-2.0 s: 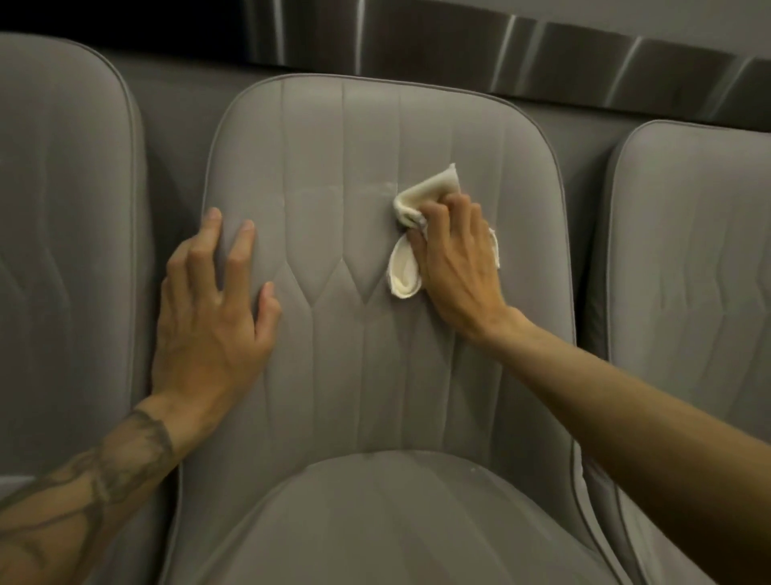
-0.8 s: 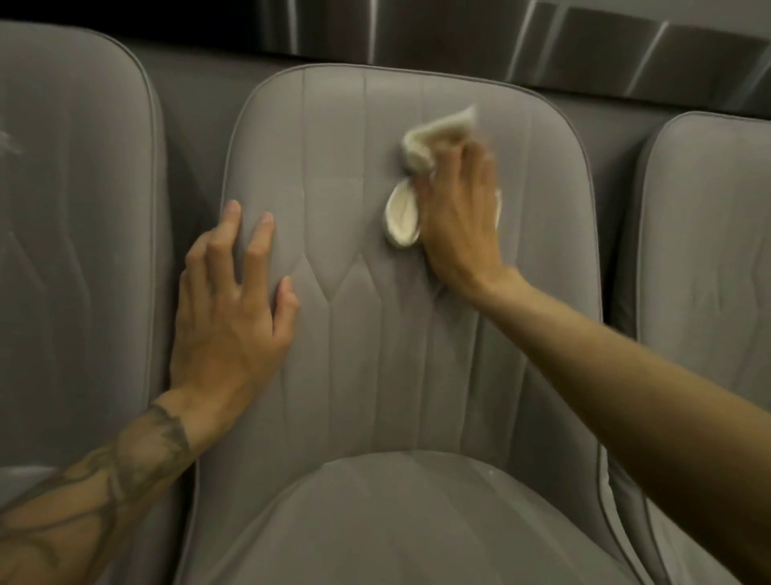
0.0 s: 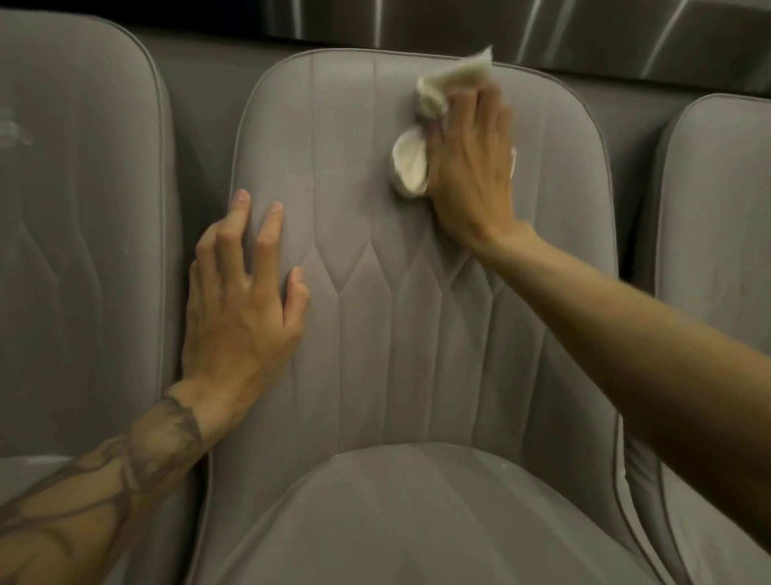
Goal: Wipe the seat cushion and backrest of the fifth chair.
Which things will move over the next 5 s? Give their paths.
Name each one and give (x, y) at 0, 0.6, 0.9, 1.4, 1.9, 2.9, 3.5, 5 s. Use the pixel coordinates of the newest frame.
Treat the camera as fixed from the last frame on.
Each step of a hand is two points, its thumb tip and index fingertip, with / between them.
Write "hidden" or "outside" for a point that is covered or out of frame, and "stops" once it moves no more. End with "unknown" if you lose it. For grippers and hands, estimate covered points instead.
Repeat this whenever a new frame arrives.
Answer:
white cleaning cloth: (443, 125) (395, 376) (397, 355) (393, 253) (345, 226) (331, 117) (257, 172) (221, 310)
left hand: (288, 269)/(265, 208) (291, 268)/(267, 208) (290, 268)/(265, 207) (290, 269)/(265, 206) (289, 267)/(267, 206) (275, 270)/(258, 208) (240, 285)/(223, 227) (158, 417)/(154, 360)
right hand: (436, 120)/(449, 106) (394, 370)/(385, 354) (395, 350)/(394, 332) (387, 255)/(396, 242) (342, 230)/(346, 214) (322, 114)/(330, 94) (252, 172)/(264, 153) (227, 305)/(244, 296)

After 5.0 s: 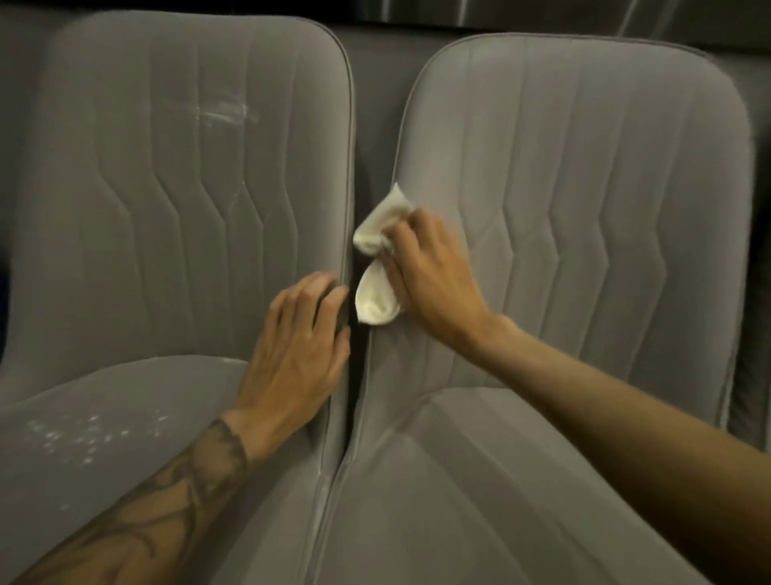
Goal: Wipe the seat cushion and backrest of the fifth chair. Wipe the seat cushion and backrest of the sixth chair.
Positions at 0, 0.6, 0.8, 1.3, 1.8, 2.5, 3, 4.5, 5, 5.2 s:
white cleaning cloth: (385, 253) (386, 438) (389, 469) (525, 439) (505, 412) (373, 503) (278, 519) (207, 429) (210, 439) (232, 420)
left hand: (339, 328)/(337, 286) (343, 444)/(346, 424) (345, 461)/(347, 446) (364, 450)/(346, 441) (367, 449)/(348, 440) (340, 472)/(340, 458) (217, 512)/(243, 497) (15, 382)/(36, 399) (14, 381)/(20, 403) (11, 380)/(23, 404)
right hand: (392, 249)/(401, 244) (389, 432)/(394, 425) (389, 460)/(397, 454) (541, 424)/(539, 411) (512, 401)/(512, 387) (362, 481)/(370, 480) (279, 495)/(287, 505) (206, 415)/(223, 400) (208, 426)/(226, 414) (229, 406)/(251, 396)

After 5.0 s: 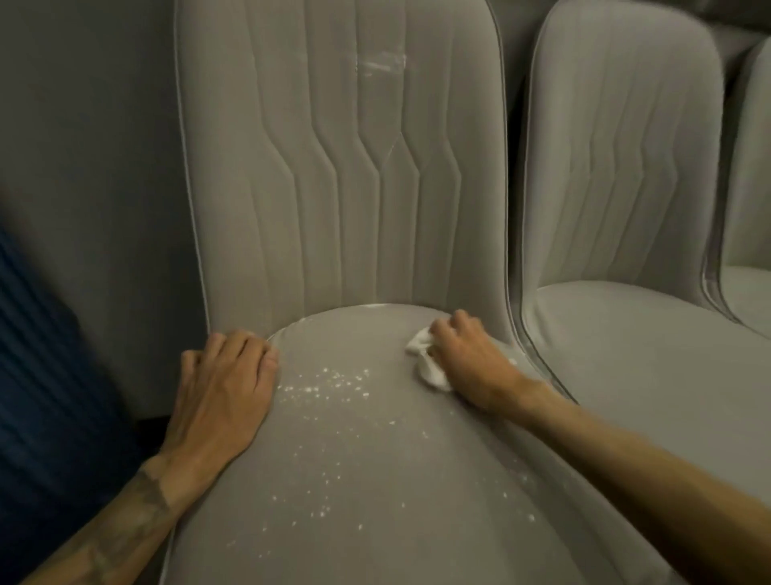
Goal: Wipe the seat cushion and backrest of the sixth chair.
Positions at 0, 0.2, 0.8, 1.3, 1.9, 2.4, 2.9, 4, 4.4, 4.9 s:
white cleaning cloth: (435, 358) (432, 344) (426, 364) (424, 331) (376, 341) (417, 383) (456, 404) (495, 424) (499, 459) (506, 525)
left hand: (267, 353)/(264, 375) (267, 352)/(264, 375) (268, 368)/(268, 379) stops
right hand: (433, 349)/(436, 338) (430, 333)/(436, 324) (423, 355)/(427, 347) (428, 321)/(431, 310) (375, 335)/(378, 322) (413, 380)/(414, 371) (451, 396)/(449, 383) (494, 413)/(496, 412) (500, 446)/(504, 447) (502, 510)/(498, 504)

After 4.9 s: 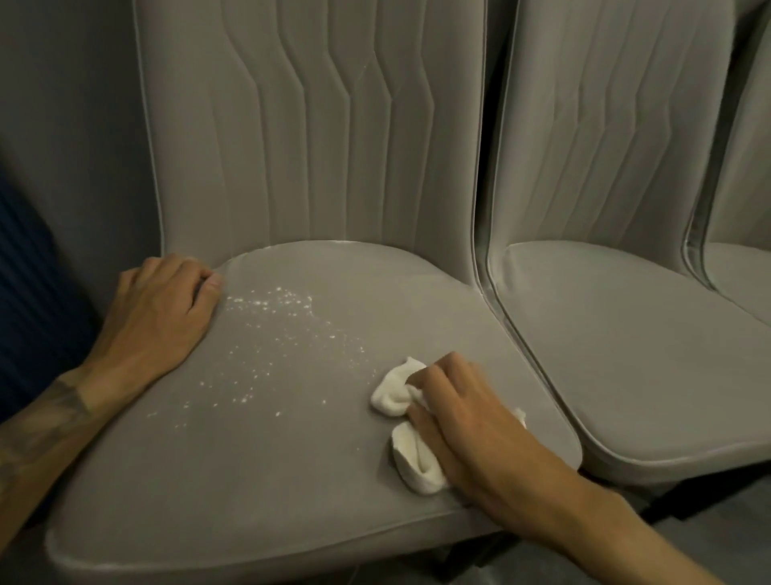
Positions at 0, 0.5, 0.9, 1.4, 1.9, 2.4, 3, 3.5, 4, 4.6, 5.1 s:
white cleaning cloth: (416, 422) (415, 433) (395, 418) (381, 346) (362, 335) (347, 345) (353, 346) (349, 315) (337, 285) (274, 302) (256, 324)
left hand: (214, 275)/(207, 293) (212, 274)/(208, 293) (210, 273)/(206, 291) (212, 272)/(207, 291) (210, 272)/(207, 288) (209, 272)/(206, 293) (208, 274)/(206, 293) (206, 275)/(205, 292) (206, 273)/(207, 293) (202, 274)/(206, 291) (198, 272)/(205, 291)
right hand: (412, 407)/(414, 406) (410, 413)/(409, 405) (389, 396)/(391, 392) (377, 331)/(384, 321) (356, 323)/(368, 316) (341, 332)/(353, 326) (346, 336)/(352, 330) (341, 302)/(351, 296) (335, 271)/(344, 265) (270, 288)/(279, 284) (247, 315)/(261, 312)

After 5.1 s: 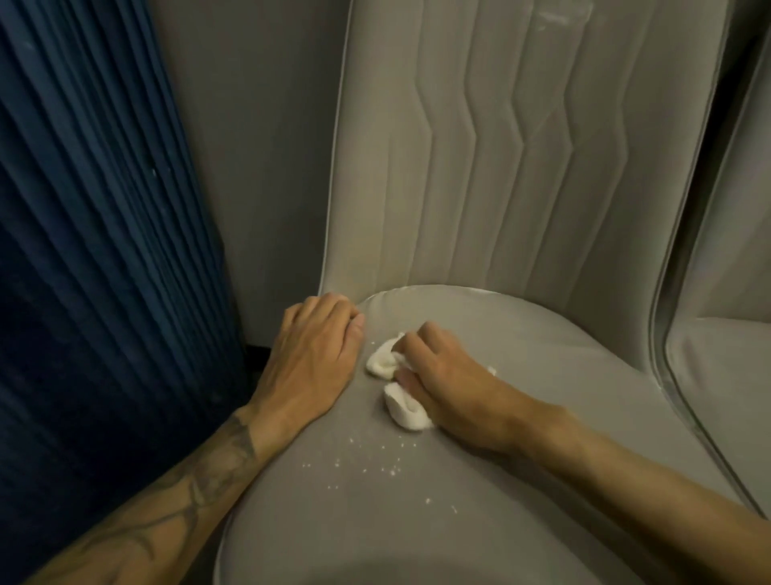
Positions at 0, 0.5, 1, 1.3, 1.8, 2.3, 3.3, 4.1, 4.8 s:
white cleaning cloth: (401, 380) (386, 354) (377, 328) (365, 366) (366, 335) (389, 347) (415, 436) (420, 479) (485, 534)
left hand: (354, 316)/(354, 333) (310, 331)/(316, 315) (316, 328)/(319, 310) (316, 333)/(322, 308) (307, 333)/(322, 310) (310, 333)/(322, 310) (319, 333)/(327, 309) stops
right hand: (397, 371)/(405, 366) (382, 339)/(392, 333) (377, 315)/(386, 309) (359, 351)/(361, 344) (363, 326)/(370, 317) (383, 336)/(392, 329) (410, 421)/(423, 419) (413, 467)/(428, 467) (473, 518)/(480, 511)

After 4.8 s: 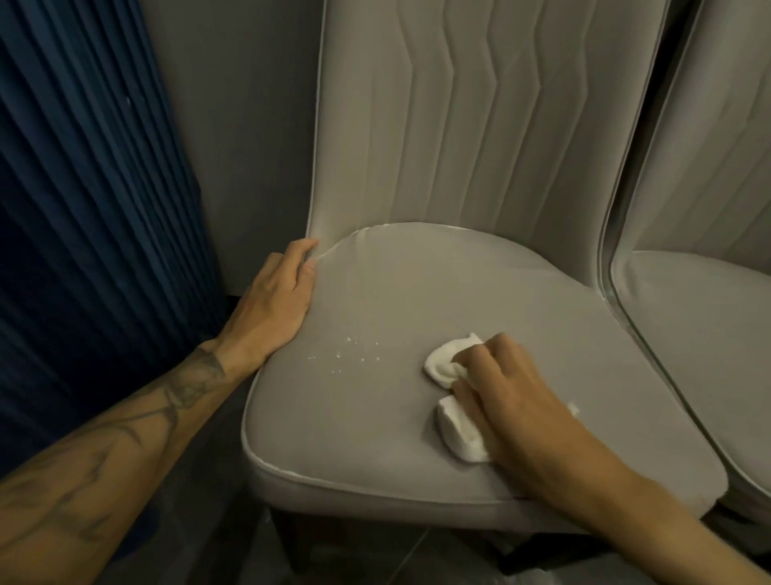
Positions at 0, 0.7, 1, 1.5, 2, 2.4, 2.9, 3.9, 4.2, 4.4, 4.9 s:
white cleaning cloth: (464, 396) (413, 377) (358, 396) (368, 332) (372, 281) (353, 278) (332, 290) (269, 478) (244, 471) (293, 506) (315, 507)
left hand: (311, 257)/(315, 238) (312, 257)/(316, 239) (312, 258)/(316, 240) (310, 258)/(316, 239) (307, 257)/(315, 239) (305, 257)/(314, 239) (301, 255)/(315, 241) (305, 254)/(315, 244) (320, 272)/(320, 249) (315, 279)/(318, 269) (314, 287)/(319, 283)
right hand: (455, 384)/(459, 381) (410, 362)/(412, 360) (350, 384)/(357, 378) (363, 321)/(369, 313) (372, 268)/(382, 263) (351, 265)/(360, 260) (328, 271)/(337, 264) (255, 488)/(250, 442) (219, 448)/(227, 416) (273, 487)/(281, 476) (310, 487)/(312, 484)

